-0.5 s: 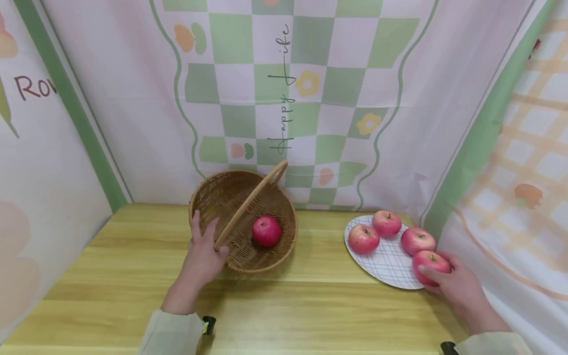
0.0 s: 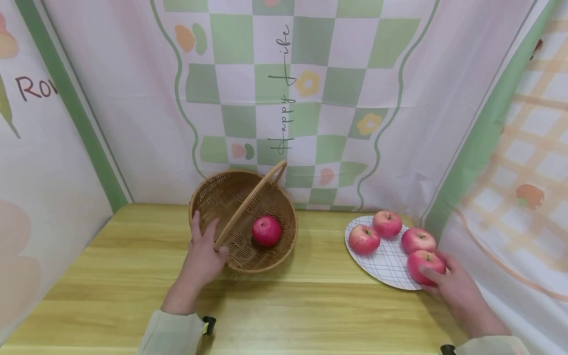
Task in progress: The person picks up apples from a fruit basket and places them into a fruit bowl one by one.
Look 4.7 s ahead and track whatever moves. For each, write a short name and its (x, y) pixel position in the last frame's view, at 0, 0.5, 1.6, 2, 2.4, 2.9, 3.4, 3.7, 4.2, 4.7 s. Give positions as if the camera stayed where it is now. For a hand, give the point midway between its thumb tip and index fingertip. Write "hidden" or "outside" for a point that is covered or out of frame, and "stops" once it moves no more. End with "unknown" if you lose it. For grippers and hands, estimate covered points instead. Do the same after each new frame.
left hand: (233, 232) (232, 233) (234, 232) (235, 232) (239, 232) (242, 234) stops

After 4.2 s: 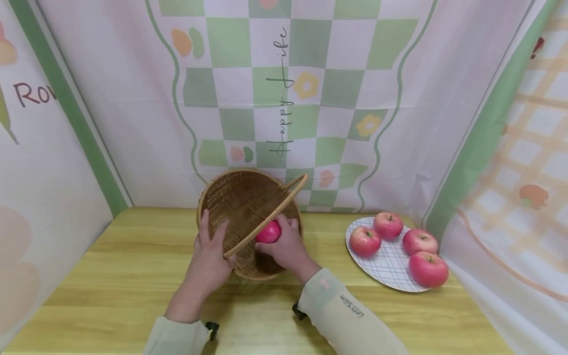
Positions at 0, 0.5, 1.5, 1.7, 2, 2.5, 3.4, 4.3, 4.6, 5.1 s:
red apple: (268, 232) (271, 232) (274, 231) (275, 230) (275, 230) (282, 228) (368, 257) (387, 266) stops
left hand: (243, 238) (244, 239) (244, 239) (243, 240) (244, 240) (238, 238) (234, 237) stops
right hand: (273, 232) (278, 230) (278, 232) (279, 228) (282, 224) (291, 224) (375, 250) (397, 258) (402, 253) (410, 252)

